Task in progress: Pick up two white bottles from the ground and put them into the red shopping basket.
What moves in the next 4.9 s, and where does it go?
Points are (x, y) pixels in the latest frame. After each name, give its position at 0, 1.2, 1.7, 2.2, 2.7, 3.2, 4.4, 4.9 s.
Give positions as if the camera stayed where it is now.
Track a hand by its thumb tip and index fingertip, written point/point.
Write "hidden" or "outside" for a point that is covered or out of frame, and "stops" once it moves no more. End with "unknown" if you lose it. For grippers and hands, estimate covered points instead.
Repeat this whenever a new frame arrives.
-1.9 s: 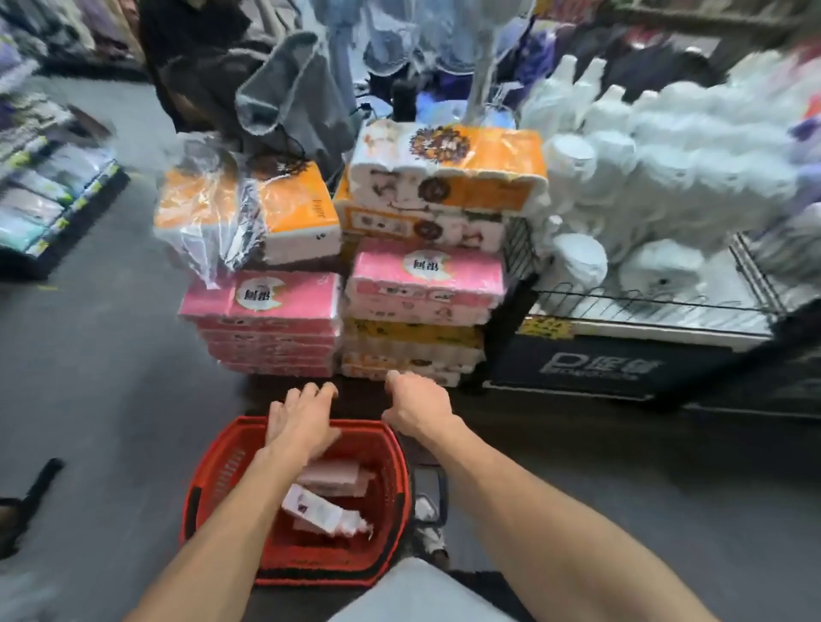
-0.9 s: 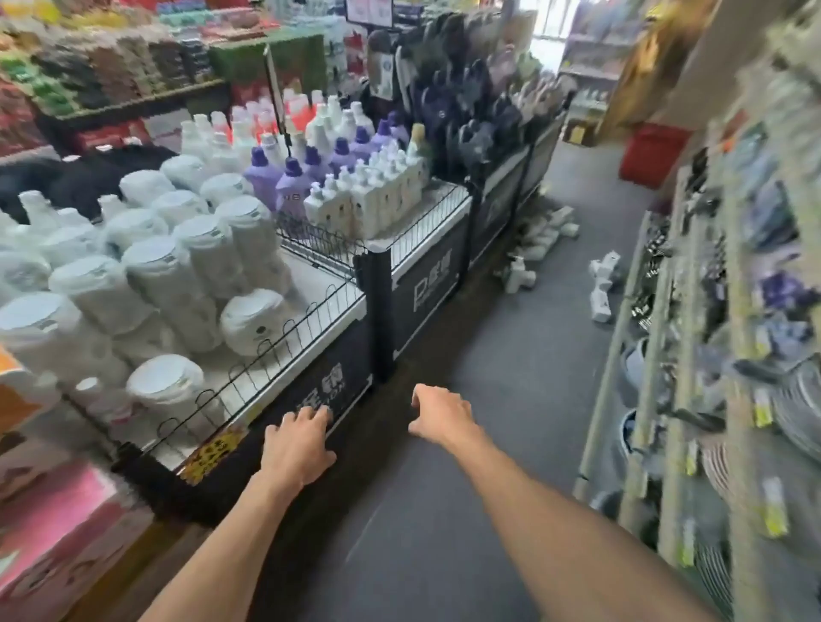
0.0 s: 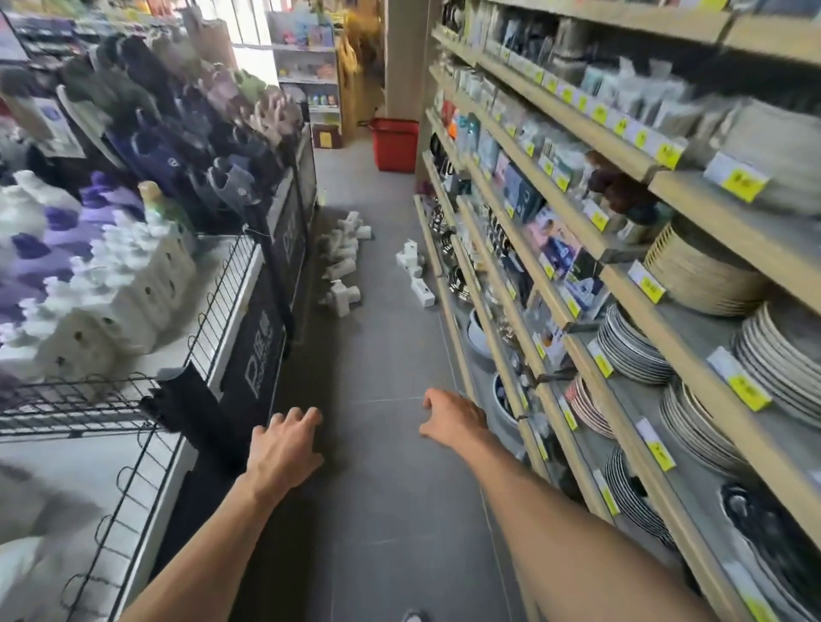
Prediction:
left hand: (322, 453)/(320, 415) (347, 281)/(348, 263) (342, 247)/(344, 234) (353, 217)/(351, 206) (356, 210)/(355, 198) (338, 198)/(337, 190) (340, 194)/(334, 191) (345, 233)/(337, 234)
right hand: (426, 425)/(426, 408) (416, 269)/(416, 260) (398, 235)/(399, 227) (401, 207)/(401, 200) (399, 200)/(397, 195) (379, 182)/(377, 179) (367, 183)/(364, 183) (368, 222)/(367, 222)

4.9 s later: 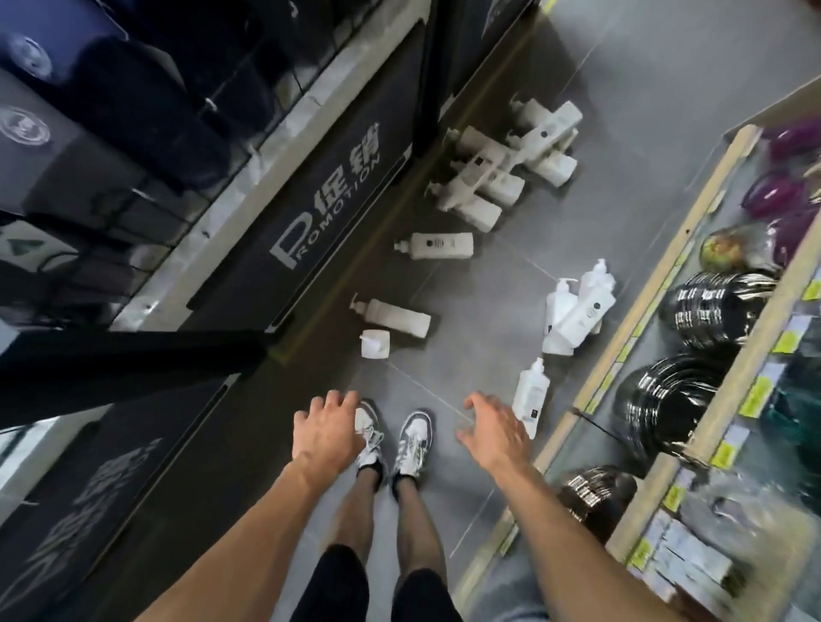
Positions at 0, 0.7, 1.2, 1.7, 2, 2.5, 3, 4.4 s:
white pump bottle: (375, 344) (375, 344) (374, 350) (368, 317) (360, 310) (334, 352) (325, 350) outside
white pump bottle: (395, 318) (395, 318) (395, 318) (394, 314) (391, 314) (400, 334) (428, 357) (175, 473)
left hand: (364, 429)/(356, 395) (373, 374)/(359, 355) (394, 350)/(363, 350) (385, 325)/(357, 318) (376, 318)/(348, 308) (347, 349)/(324, 344) (335, 354)/(305, 351) outside
right hand: (456, 427)/(464, 403) (428, 359)/(434, 344) (409, 345)/(411, 324) (393, 333)/(398, 304) (389, 330)/(396, 303) (394, 350)/(409, 331) (418, 381)/(442, 352) (193, 535)/(155, 450)

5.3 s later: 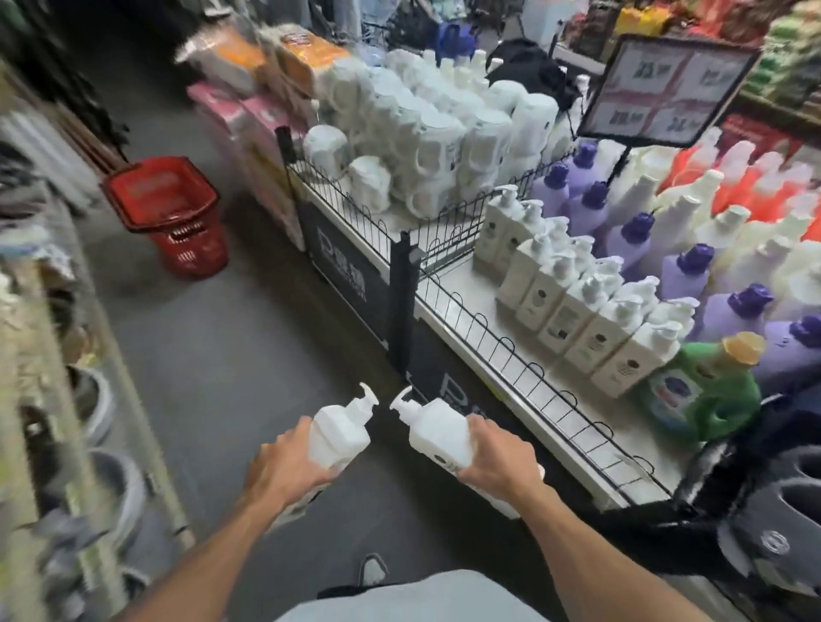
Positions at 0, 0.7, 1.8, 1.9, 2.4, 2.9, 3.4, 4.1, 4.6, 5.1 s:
white pump bottle: (328, 446) (235, 345) (111, 278) (105, 272) (98, 229) (82, 205) (53, 177) (34, 145) (6, 129) outside
white pump bottle: (452, 441) (333, 319) (226, 247) (223, 242) (208, 211) (175, 197) (145, 170) (125, 134) (97, 120) (84, 110)
left hand: (342, 465)/(309, 438) (249, 360)/(216, 344) (134, 285)/(96, 274) (127, 279)/(90, 267) (117, 238)/(84, 228) (102, 212)/(71, 205) (67, 184)/(39, 176) (50, 150)/(22, 144) (22, 134)/outside (2, 121)/outside
right hand: (457, 473)/(468, 433) (345, 338)/(345, 307) (229, 260)/(239, 235) (226, 254)/(236, 231) (211, 221)/(220, 203) (178, 206)/(188, 191) (145, 180)/(158, 166) (124, 140)/(136, 129) (95, 127)/(111, 116) (80, 116)/(99, 108)

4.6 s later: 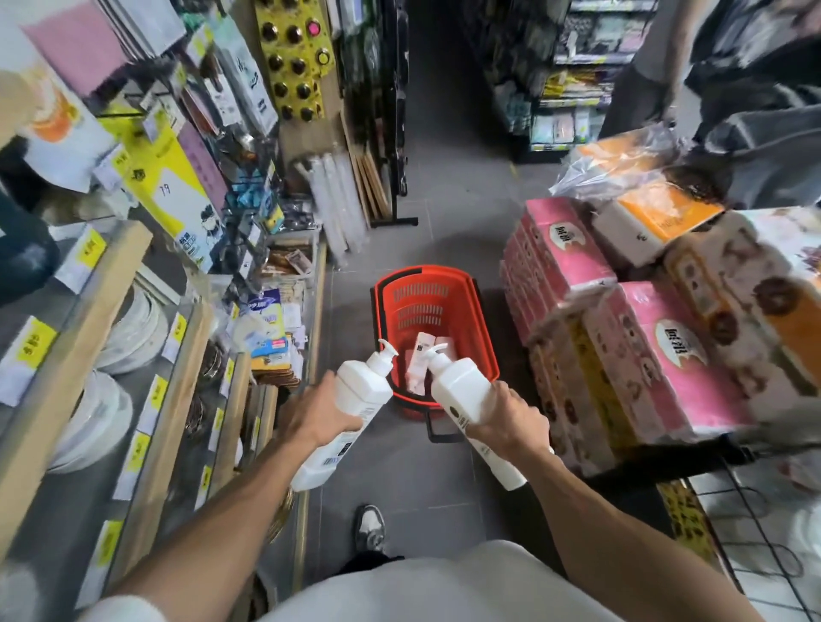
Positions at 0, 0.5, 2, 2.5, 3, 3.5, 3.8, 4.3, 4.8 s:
white pump bottle: (346, 410) (329, 336) (390, 256) (411, 292) (427, 307) (432, 314) (431, 319) (430, 310) (430, 310)
white pump bottle: (472, 405) (456, 359) (445, 323) (445, 349) (444, 365) (439, 372) (429, 370) (438, 361) (437, 368)
left hand: (363, 424)/(335, 389) (342, 351)/(323, 321) (398, 263)/(388, 252) (420, 298)/(407, 288) (433, 313)/(423, 303) (428, 324)/(428, 309) (425, 319)/(424, 313) (420, 316)/(420, 310) (429, 293)/(434, 284)
right hand: (466, 428)/(493, 399) (444, 367)/(472, 347) (429, 293)/(457, 295) (434, 322)/(459, 325) (435, 343)/(456, 347) (432, 354)/(450, 359) (424, 349)/(443, 356) (438, 346)/(455, 343) (446, 316)/(463, 315)

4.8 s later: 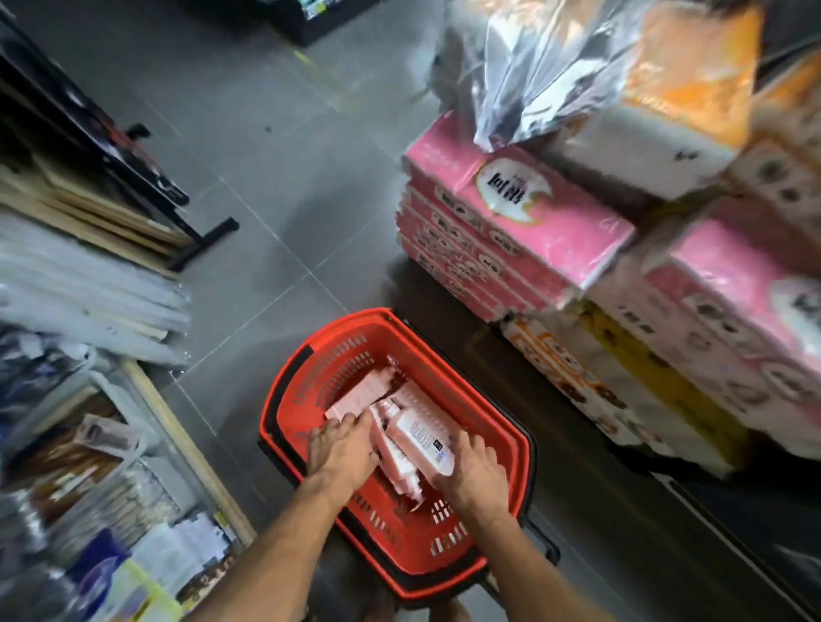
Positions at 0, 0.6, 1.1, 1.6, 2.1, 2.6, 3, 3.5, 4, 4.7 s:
left hand: (377, 452)/(368, 417) (413, 509)/(447, 451) outside unknown
right hand: (433, 471)/(452, 436) (558, 595)/(601, 536) outside unknown

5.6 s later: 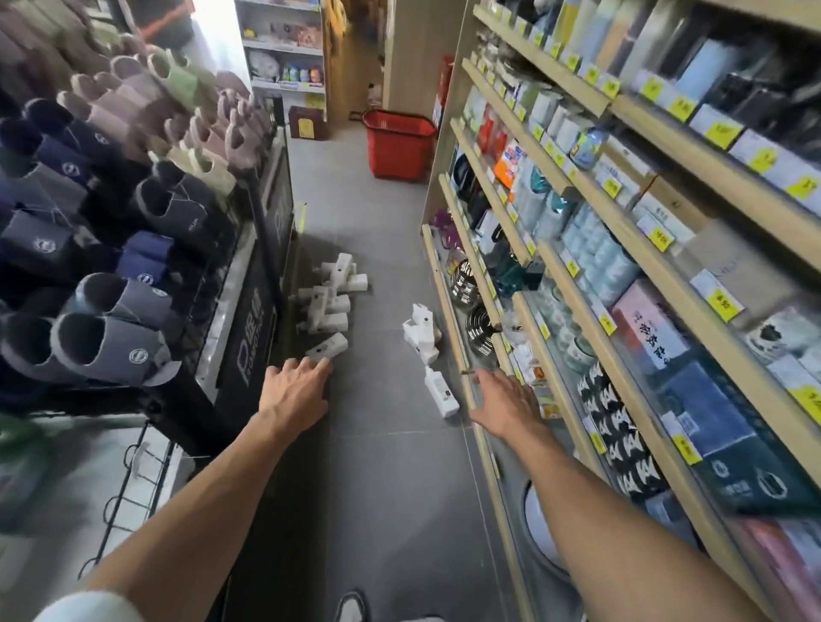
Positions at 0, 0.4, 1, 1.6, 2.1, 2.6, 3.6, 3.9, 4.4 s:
left hand: (323, 399)/(327, 363) (330, 355)/(334, 323) (322, 304)/(322, 278) (332, 263)/(336, 247) (349, 259)/(354, 248) (343, 300)/(343, 294) (332, 349)/(326, 338) stops
right hand: (469, 413)/(475, 380) (457, 371)/(462, 346) (438, 316)/(439, 298) (428, 290)/(436, 277) (438, 294)/(448, 288) (423, 313)/(430, 311) (423, 374)/(434, 372) (425, 384)/(443, 387) (421, 384)/(438, 379)

